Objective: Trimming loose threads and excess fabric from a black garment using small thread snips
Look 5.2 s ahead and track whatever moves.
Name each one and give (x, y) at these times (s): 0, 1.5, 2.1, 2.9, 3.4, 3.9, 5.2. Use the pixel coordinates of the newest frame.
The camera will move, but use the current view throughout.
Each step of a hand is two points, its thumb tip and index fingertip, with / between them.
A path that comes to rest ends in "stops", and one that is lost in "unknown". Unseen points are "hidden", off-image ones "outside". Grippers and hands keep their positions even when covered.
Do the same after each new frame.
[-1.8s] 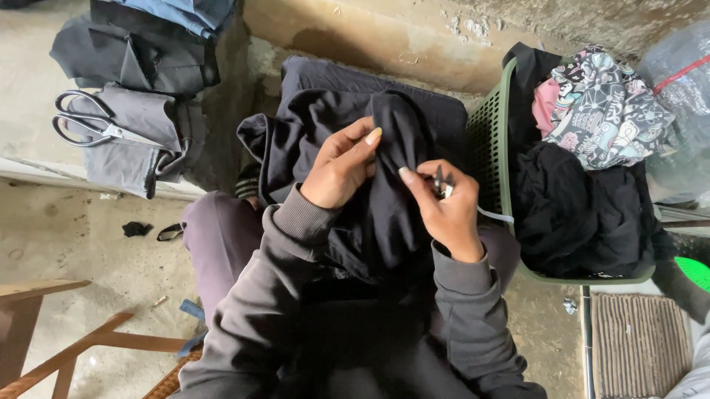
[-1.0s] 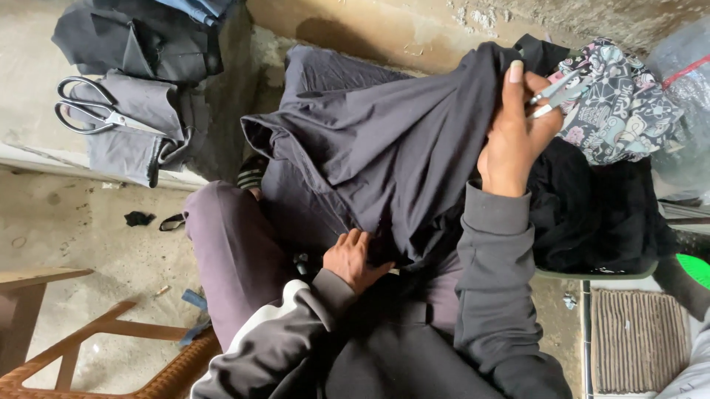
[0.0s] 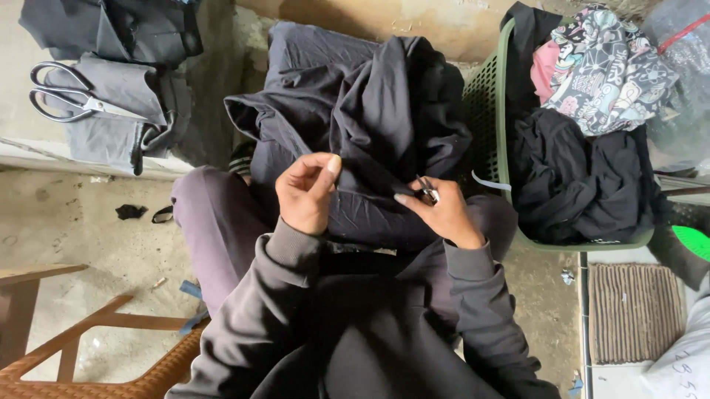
black garment: (361, 124) (358, 137) (367, 133) (381, 117) (378, 68) (375, 63) (368, 74)
small metal thread snips: (428, 192) (463, 199) (509, 184) (542, 170) (551, 145) (551, 156) (480, 159)
left hand: (338, 161)/(333, 156) (419, 222)/(413, 213) (409, 222)/(411, 211) (429, 186)/(429, 187) (440, 145)/(421, 119) (451, 153)/(424, 124) (437, 156)/(444, 111)
right hand: (401, 197)/(409, 190) (416, 189)/(415, 195) (452, 176)/(446, 184) (483, 174)/(476, 174) (483, 145)/(477, 130) (493, 147)/(495, 122) (485, 165)/(488, 136)

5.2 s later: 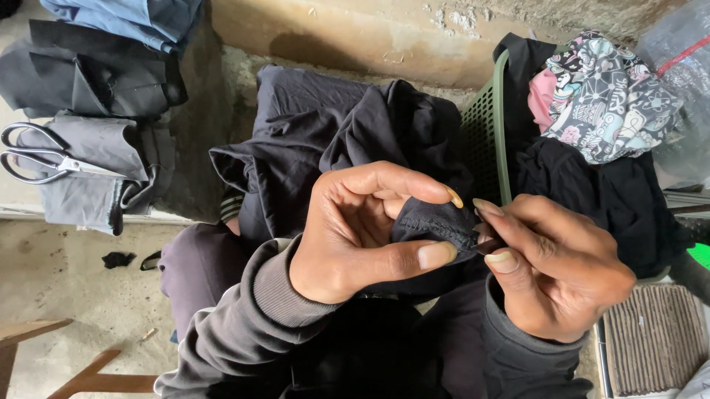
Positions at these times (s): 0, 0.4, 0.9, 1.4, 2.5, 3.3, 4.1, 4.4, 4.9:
small metal thread snips: (490, 238) (485, 235) (482, 233) (479, 232) (526, 240) (507, 298) (521, 295) (534, 270) (553, 255)
left hand: (442, 255)/(447, 202) (441, 255)/(447, 198) (442, 253)/(446, 197) (441, 250)/(445, 196) (438, 243)/(441, 193) (430, 217)/(423, 170) (434, 228)/(426, 182) (447, 223)/(436, 191) (455, 224)/(441, 193)
right hand: (497, 247)/(497, 210) (490, 246)/(492, 213) (489, 243)/(492, 213) (489, 243)/(481, 211) (466, 263)/(497, 214) (450, 224)/(468, 221) (455, 235)/(478, 225) (463, 215)/(476, 213) (490, 209)/(498, 210)

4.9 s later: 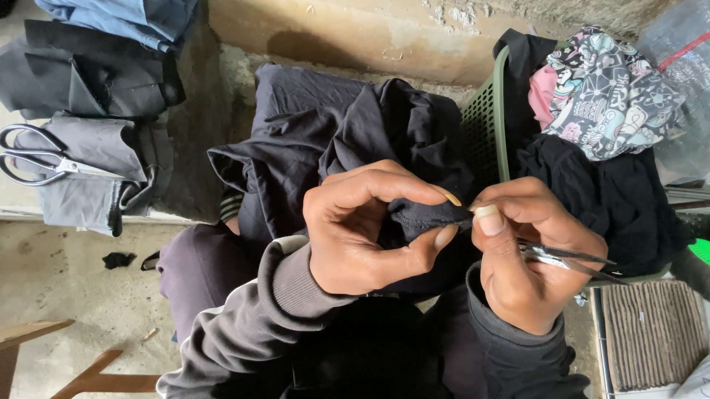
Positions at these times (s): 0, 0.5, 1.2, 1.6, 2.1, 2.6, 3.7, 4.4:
small metal thread snips: (555, 257) (487, 220) (481, 215) (481, 215) (479, 216) (508, 218) (518, 218) (533, 210)
left hand: (455, 226)/(440, 196) (439, 226)/(423, 185) (451, 230)/(429, 216) (449, 243)/(431, 222) (449, 243)/(431, 222) (433, 222)/(412, 187) (425, 216)/(426, 177) (429, 204)/(416, 213)
right hand: (490, 210)/(498, 211) (506, 226)/(486, 185) (497, 215)/(480, 219) (501, 215)/(490, 197) (503, 212)/(490, 199) (464, 250)/(456, 182) (450, 215)/(457, 221) (485, 190)/(465, 191)

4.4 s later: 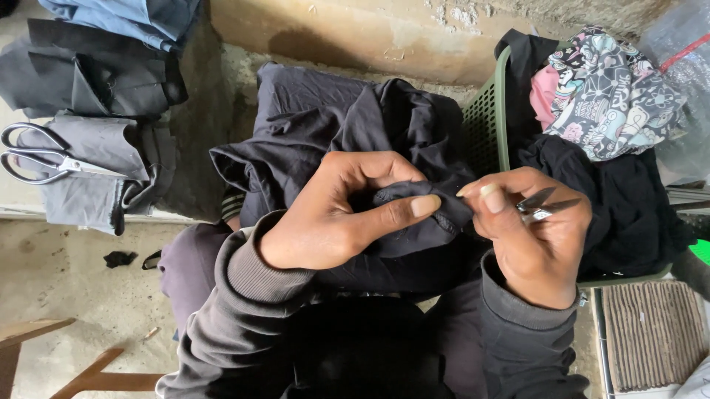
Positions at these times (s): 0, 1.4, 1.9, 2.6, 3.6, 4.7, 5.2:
black garment: (355, 140) (366, 166) (372, 137) (362, 151) (358, 158) stops
small metal thread snips: (535, 209) (507, 175) (525, 246) (532, 257) (551, 261) (503, 244) (501, 244)
left hand: (432, 203)/(419, 213) (422, 171)/(416, 160) (362, 166)/(378, 190) (441, 303)/(398, 254) (450, 232)/(456, 233) (457, 249)/(464, 255) (456, 242)/(468, 247)
right hand: (487, 190)/(467, 191) (435, 181)/(457, 182) (494, 196)/(498, 215) (506, 178)/(500, 195) (504, 235)/(513, 213) (513, 253)/(512, 217) (506, 253)/(509, 220)

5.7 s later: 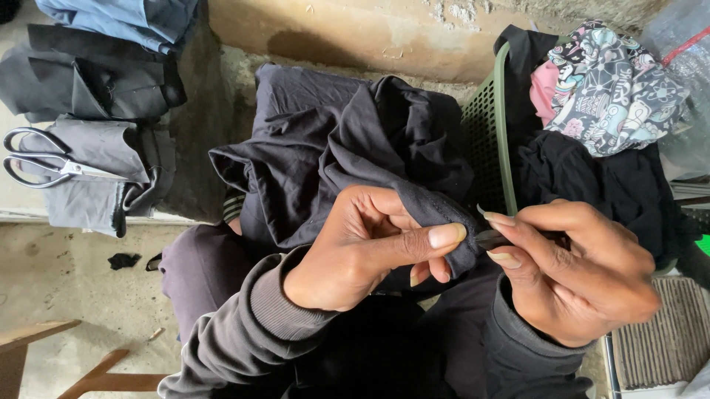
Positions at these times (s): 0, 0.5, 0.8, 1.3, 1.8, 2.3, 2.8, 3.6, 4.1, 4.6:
small metal thread snips: (497, 238) (509, 229) (503, 220) (494, 222) (491, 223) (489, 224) (490, 225) (499, 217) (500, 216) (510, 227)
left hand: (454, 237)/(460, 247) (445, 219)/(450, 234) (441, 226)/(443, 224) (450, 229)/(442, 243) (448, 235)/(441, 237) (448, 236)/(442, 234) stops
right hand: (505, 244)/(507, 216) (517, 240)/(525, 206) (500, 230)/(512, 197) (495, 236)/(510, 202) (495, 235)/(507, 203) (492, 235)/(505, 205) (495, 235)/(507, 209) (498, 229)/(520, 197) (499, 228)/(519, 196) (516, 245)/(531, 205)

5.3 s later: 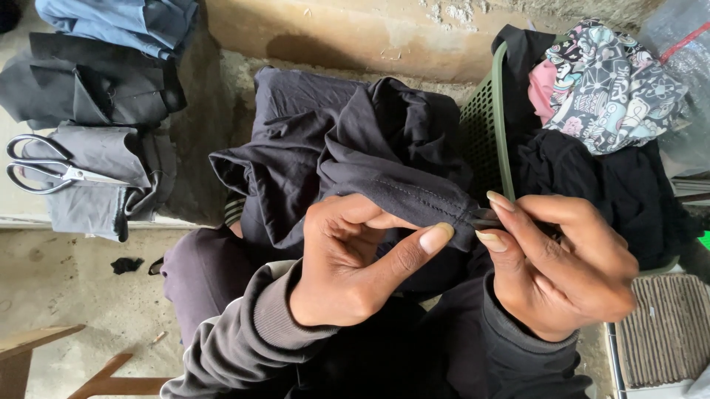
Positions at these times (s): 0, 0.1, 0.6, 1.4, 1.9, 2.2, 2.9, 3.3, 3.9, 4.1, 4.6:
black garment: (355, 161) (356, 161) (357, 161) (358, 161) (357, 154) (355, 147) (359, 154) (370, 155) (364, 174) (368, 175) (373, 185)
small metal thread snips: (488, 218) (487, 218) (482, 218) (489, 219) (502, 209) (504, 216) (527, 184) (543, 175) (525, 187) stops
left hand: (442, 235)/(449, 224) (442, 236)/(447, 224) (444, 232)/(446, 228) (438, 239)/(444, 227) (411, 216)/(412, 203) (407, 205)/(399, 195) (452, 207)/(446, 179) (455, 230)/(439, 171) (425, 253)/(406, 220) (428, 240)/(424, 239) (402, 326)/(384, 320)
right hand: (495, 228)/(505, 201) (496, 226)/(503, 201) (489, 229)/(498, 200) (498, 226)/(502, 204) (458, 225)/(451, 179) (448, 214)/(454, 222) (482, 155)/(481, 181) (497, 144)/(503, 200) (477, 161)/(476, 182) stops

